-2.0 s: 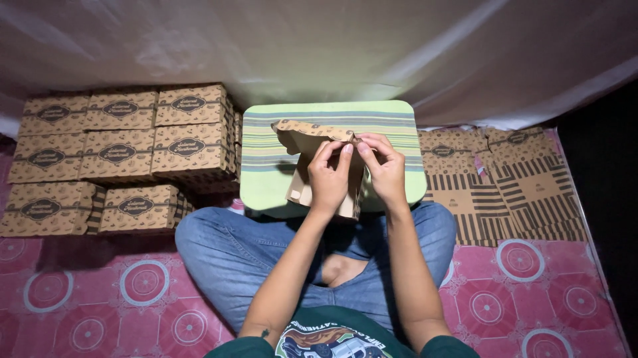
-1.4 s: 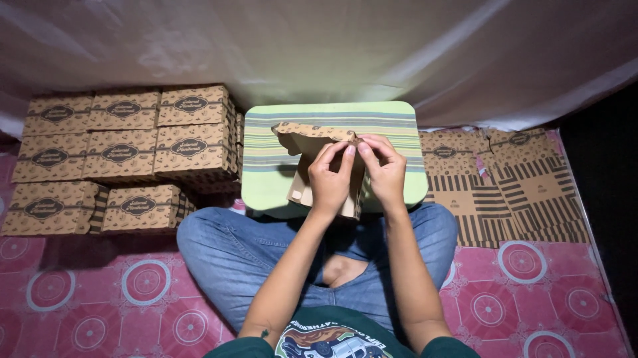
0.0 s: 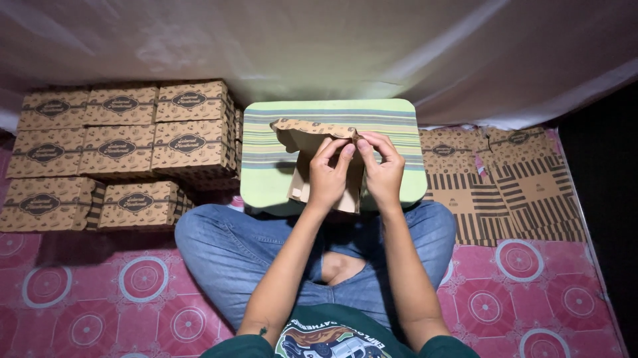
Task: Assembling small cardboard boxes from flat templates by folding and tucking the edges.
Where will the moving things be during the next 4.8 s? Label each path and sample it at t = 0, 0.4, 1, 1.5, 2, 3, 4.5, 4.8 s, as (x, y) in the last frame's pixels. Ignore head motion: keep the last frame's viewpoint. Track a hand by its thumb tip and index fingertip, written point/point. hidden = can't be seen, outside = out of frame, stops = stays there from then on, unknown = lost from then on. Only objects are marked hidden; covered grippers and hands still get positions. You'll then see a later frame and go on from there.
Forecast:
patterned brown cardboard box: (319, 160) (319, 158) (321, 158) (321, 160) (328, 165) (327, 165) (342, 166) (343, 165)
left hand: (354, 147)/(355, 142) (356, 146)/(355, 142) (352, 146)/(353, 138) (355, 155)/(358, 139) (282, 149)/(273, 134) (288, 138)/(282, 126) (296, 152)/(298, 149) (298, 151)/(301, 145)
right hand: (359, 140)/(358, 136) (358, 142)/(358, 137) (357, 145)/(357, 139) (357, 142)/(364, 133) (369, 138)/(370, 126) (366, 138)/(369, 125) (300, 155)/(304, 152) (306, 154)/(308, 150)

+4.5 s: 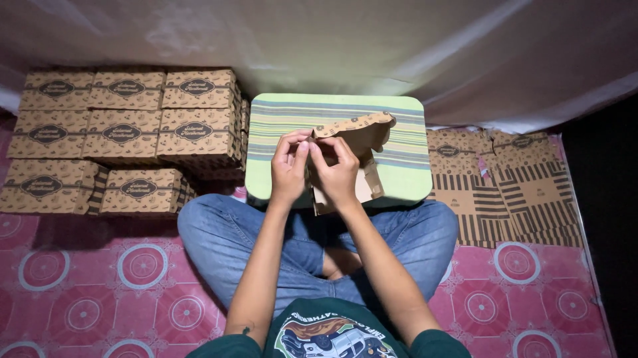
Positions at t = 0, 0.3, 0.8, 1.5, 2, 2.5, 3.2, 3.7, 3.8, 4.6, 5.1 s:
patterned brown cardboard box: (353, 159) (353, 158) (354, 158) (354, 159) (355, 160) (355, 159) (346, 160) (345, 157) (345, 162) (344, 166) (343, 167)
left hand: (306, 142)/(309, 139) (309, 141)/(311, 136) (312, 143)/(312, 137) (316, 142)/(314, 130) (314, 142)/(315, 132) (317, 140)/(316, 129) (305, 127)/(305, 119) (308, 136)/(314, 125) (307, 148)/(313, 131) (311, 188)/(316, 178) (311, 193)/(316, 182)
right hand: (311, 145)/(315, 143) (316, 145)/(319, 141) (314, 149)/(321, 140) (323, 144)/(325, 141) (319, 143)/(320, 140) (323, 141)/(323, 140) (393, 131)/(395, 116) (392, 139)/(388, 124) (389, 151)/(384, 137) (379, 189)/(373, 174) (380, 190)/(374, 178)

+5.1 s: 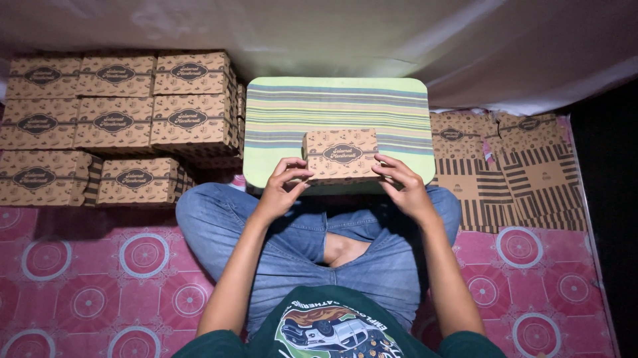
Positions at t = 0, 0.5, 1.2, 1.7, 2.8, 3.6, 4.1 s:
patterned brown cardboard box: (341, 155) (341, 155) (342, 155) (339, 155) (137, 176) (120, 179) (120, 179)
left hand: (309, 183)/(313, 171) (306, 185)/(312, 174) (316, 187)/(315, 175) (316, 176)/(304, 165) (110, 198)/(108, 210) (90, 204)/(101, 218) (110, 210)/(78, 216)
right hand: (379, 179)/(373, 166) (379, 180)/(371, 169) (374, 180)/(372, 169) (369, 173)/(375, 157) (373, 184)/(374, 176) (397, 188)/(398, 182) (478, 188)/(478, 181)

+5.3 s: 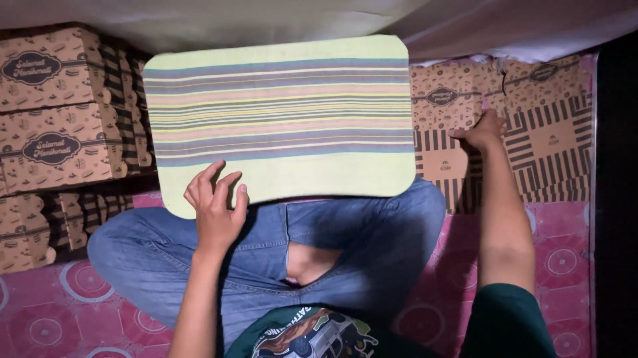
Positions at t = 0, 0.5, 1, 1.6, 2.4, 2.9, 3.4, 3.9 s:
flat cardboard box template: (448, 137) (451, 137) (469, 136) (415, 174) (286, 145) (281, 137) (272, 138) (276, 135)
left hand: (245, 183)/(241, 175) (245, 187)/(241, 178) (239, 199)/(235, 189) (181, 219)/(215, 196) (191, 178)/(184, 160) (196, 175)/(179, 150) (213, 180)/(173, 149) (214, 181)/(181, 153)
right hand: (454, 133)/(484, 113) (474, 127)/(485, 127) (511, 140)/(526, 137) (334, 277)/(317, 272) (386, 179)/(400, 165) (366, 197)/(375, 174) (319, 197)/(335, 159) (296, 117)/(326, 76)

